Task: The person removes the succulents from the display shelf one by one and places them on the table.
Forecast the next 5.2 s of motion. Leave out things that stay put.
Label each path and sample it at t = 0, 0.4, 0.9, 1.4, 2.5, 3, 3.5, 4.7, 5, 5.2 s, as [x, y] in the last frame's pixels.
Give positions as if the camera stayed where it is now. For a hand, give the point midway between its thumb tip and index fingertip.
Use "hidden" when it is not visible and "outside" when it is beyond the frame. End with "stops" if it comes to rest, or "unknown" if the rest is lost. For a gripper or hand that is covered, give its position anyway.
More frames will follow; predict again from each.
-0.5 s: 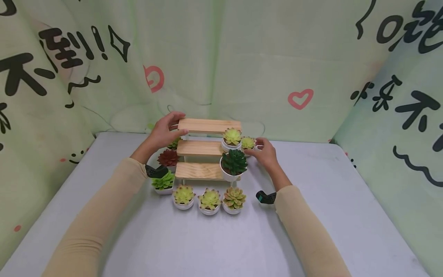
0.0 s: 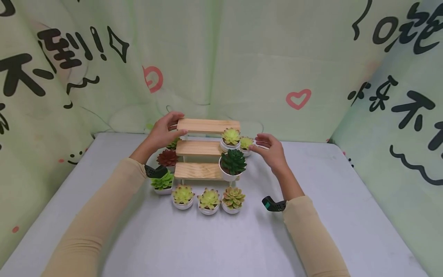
light green succulent in round white pot: [230, 139] [230, 139] [230, 139] [230, 139] [237, 140] [250, 142] [252, 151] [249, 162] stops
right hand: [258, 140] [249, 140] [242, 140] [239, 140] [245, 141] [258, 143] [259, 152] [257, 163] [258, 161] [260, 159]

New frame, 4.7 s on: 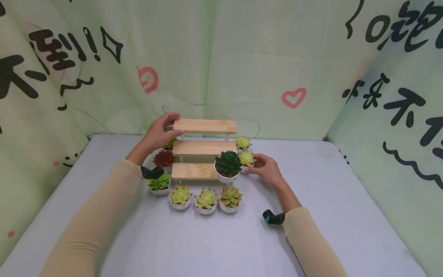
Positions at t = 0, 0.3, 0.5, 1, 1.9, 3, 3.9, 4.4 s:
dark green succulent in white pot: [228, 166] [228, 166] [228, 166] [228, 166] [227, 166] [236, 167] [252, 168] [253, 174]
right hand: [253, 162] [255, 159] [256, 157] [255, 156] [238, 164] [243, 166] [260, 167] [261, 171]

